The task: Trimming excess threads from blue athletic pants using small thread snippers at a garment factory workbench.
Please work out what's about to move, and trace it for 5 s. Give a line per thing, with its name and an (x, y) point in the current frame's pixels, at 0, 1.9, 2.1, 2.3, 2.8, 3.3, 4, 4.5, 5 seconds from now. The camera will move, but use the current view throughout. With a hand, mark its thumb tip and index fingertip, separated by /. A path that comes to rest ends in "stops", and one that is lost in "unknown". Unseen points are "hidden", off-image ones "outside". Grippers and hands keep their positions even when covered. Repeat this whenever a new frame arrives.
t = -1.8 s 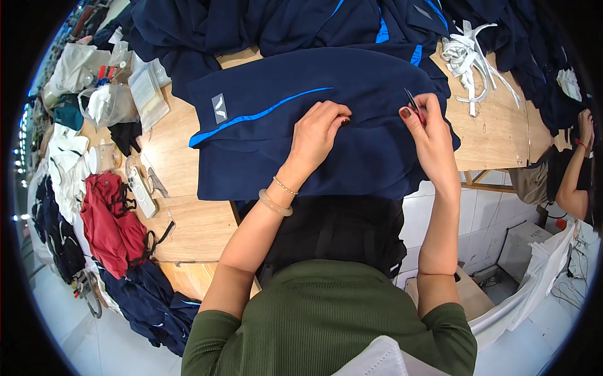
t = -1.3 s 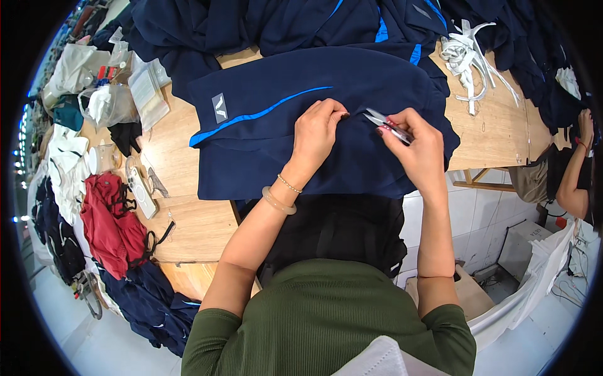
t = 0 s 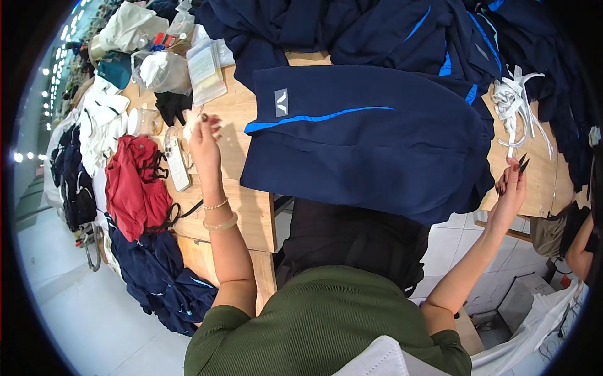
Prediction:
navy athletic pants with blue stripes: (367, 141) (415, 143) (415, 146) (410, 148) (412, 140) stops
red-handled thread snippers: (515, 173) (515, 136) (520, 163) (490, 169) (409, 158) (425, 158) (442, 172) (422, 165) (418, 161)
left hand: (208, 117)/(221, 116) (325, 130)/(319, 121) (321, 112)/(322, 104) (328, 158)/(338, 146) (357, 146)/(362, 139) (360, 141)/(368, 144) (364, 148)/(375, 152) unknown
right hand: (512, 165)/(509, 157) (505, 124)/(505, 127) (501, 150)/(502, 149) (481, 171)/(477, 164) (406, 157)/(408, 144) (417, 166)/(429, 156) (421, 177)/(437, 156) (419, 173)/(430, 161) (415, 170)/(426, 158)

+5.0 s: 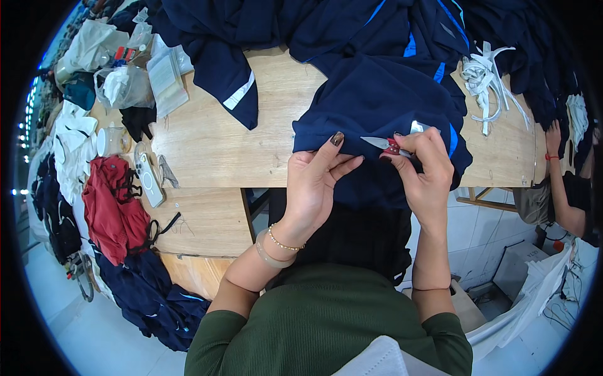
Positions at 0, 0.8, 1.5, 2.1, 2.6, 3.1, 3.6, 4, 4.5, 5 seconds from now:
navy athletic pants with blue stripes: (384, 124) (384, 123) (392, 134) (393, 133) (385, 131) (387, 133) (386, 132) (386, 131) (387, 131) (391, 123)
red-handled thread snippers: (390, 147) (400, 141) (428, 109) (422, 147) (432, 115) (404, 128) (405, 132) (394, 134) (394, 134) (375, 146)
left hand: (333, 139)/(344, 138) (332, 137)/(346, 137) (355, 126)/(357, 117) (343, 121)/(358, 123) (336, 117)/(358, 116) (334, 119)/(366, 115) (333, 119)/(362, 114) (336, 119)/(364, 116) (338, 121)/(367, 119) (336, 121)/(359, 121)
right hand: (388, 156)/(399, 142) (389, 152)/(403, 135) (410, 114)/(399, 113) (397, 139)/(394, 117) (420, 126)/(433, 111) (393, 135)/(410, 126) (395, 139)/(411, 129) (385, 144)/(402, 130) (385, 143)/(403, 131) (366, 134)/(367, 110)

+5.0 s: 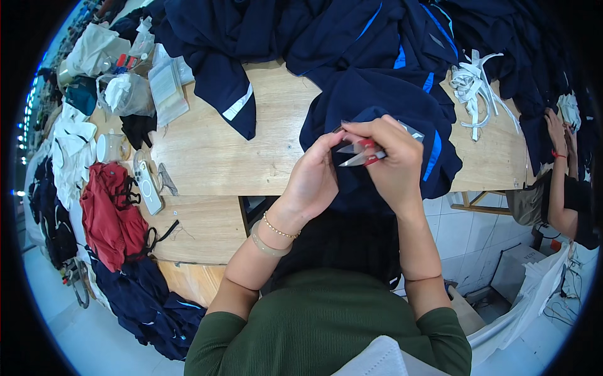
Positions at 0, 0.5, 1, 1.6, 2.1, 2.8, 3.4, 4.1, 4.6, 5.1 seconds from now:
navy athletic pants with blue stripes: (381, 132) (375, 140) (375, 141) (374, 141) (376, 141) (371, 143) (364, 140) (381, 139) hidden (338, 108)
red-handled thread snippers: (366, 153) (390, 139) (416, 123) (405, 118) (406, 113) (420, 137) (472, 130) (497, 167) (512, 120) (519, 71)
left hand: (329, 131)/(351, 131) (329, 127)/(354, 123) (328, 127)/(352, 123) (324, 125)/(352, 123) (329, 127)/(352, 123) (289, 144)/(288, 142) (226, 105)/(225, 101) (249, 112)/(251, 102) unknown
right hand: (357, 142)/(357, 120) (380, 149)/(398, 134) (390, 137)/(409, 115) (399, 119)/(405, 110) (394, 123)/(398, 107) (394, 137)/(387, 127) (454, 129)/(448, 112) (486, 161)/(488, 150) unknown

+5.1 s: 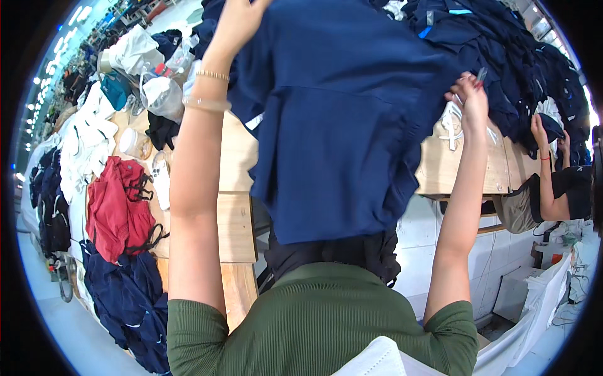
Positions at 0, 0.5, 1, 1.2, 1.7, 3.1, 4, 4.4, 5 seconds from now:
navy athletic pants with blue stripes: (339, 118) (335, 150) (337, 148) (335, 151) (346, 148) (340, 139) (343, 141) (345, 145) (346, 147)
red-handled thread snippers: (479, 81) (408, 187) (405, 194) (403, 199) (448, 189) (434, 132) (425, 150) (421, 166) (405, 172)
left hand: outside (279, 225)/(273, 223) (257, 210)/(256, 204) (254, 208)/(253, 199) (232, 195)/(237, 191) (399, 143)/(399, 126) (385, 135)/(388, 136) (386, 150)/(392, 143) (388, 149)/(391, 146)
right hand: (468, 77)/(462, 76) (409, 191)/(404, 179) (407, 199)/(403, 189) (407, 203)/(404, 195) (436, 191)/(436, 188) (420, 128)/(419, 125) (424, 151)/(430, 149) (421, 170)/(423, 165) (401, 175)/(409, 173)

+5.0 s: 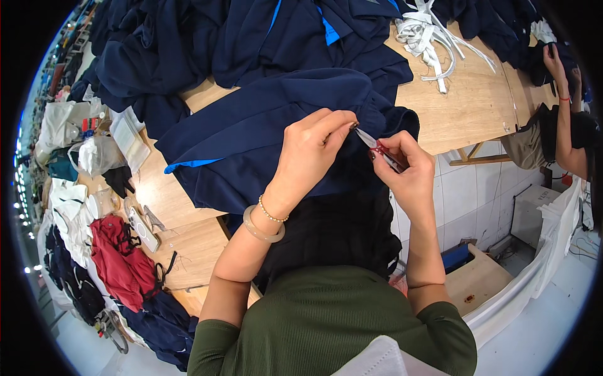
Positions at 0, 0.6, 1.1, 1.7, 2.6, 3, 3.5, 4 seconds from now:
navy athletic pants with blue stripes: (287, 141) (286, 141) (283, 138) (281, 141) (273, 143) (279, 143) stops
red-handled thread snippers: (379, 149) (400, 133) (392, 126) (387, 115) (389, 105) (350, 87) (370, 84) (365, 81)
left hand: (346, 124)/(349, 119) (347, 123)/(343, 103) (343, 115)/(337, 104) (330, 101)/(339, 95) (306, 85)/(312, 76) (269, 128)/(256, 106) (284, 137)/(265, 103) (286, 137)/(299, 109)
right hand: (374, 154)/(384, 150) (405, 123)/(395, 122) (396, 122)/(387, 116) (388, 123)/(389, 110) (391, 112)/(395, 97) (356, 90)/(349, 83) (373, 88)/(368, 83) (369, 88)/(365, 82)

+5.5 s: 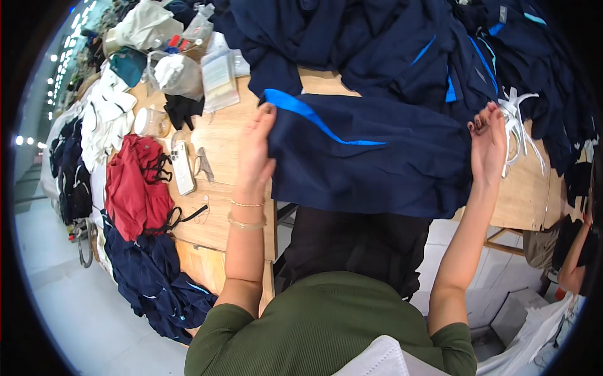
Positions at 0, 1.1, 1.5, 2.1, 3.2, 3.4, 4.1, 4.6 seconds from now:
navy athletic pants with blue stripes: (367, 155) (400, 156) (393, 155) (394, 151) stops
red-handled thread snippers: (490, 118) (510, 147) (481, 177) (367, 161) (438, 181) (426, 179) (415, 170) (443, 165)
left hand: (271, 111)/(279, 104) (304, 130)/(305, 120) (322, 179)/(323, 158) (342, 182)/(345, 157) (361, 153)/(369, 147) (362, 152)/(375, 145) (366, 153)/(377, 149) (365, 150)/(378, 149)
right hand: (491, 112)/(486, 104) (492, 152)/(490, 141) (474, 176)/(467, 169) (360, 163)/(360, 150) (425, 185)/(436, 167) (419, 184)/(434, 173) (408, 175)/(422, 166) (421, 151)/(425, 140)

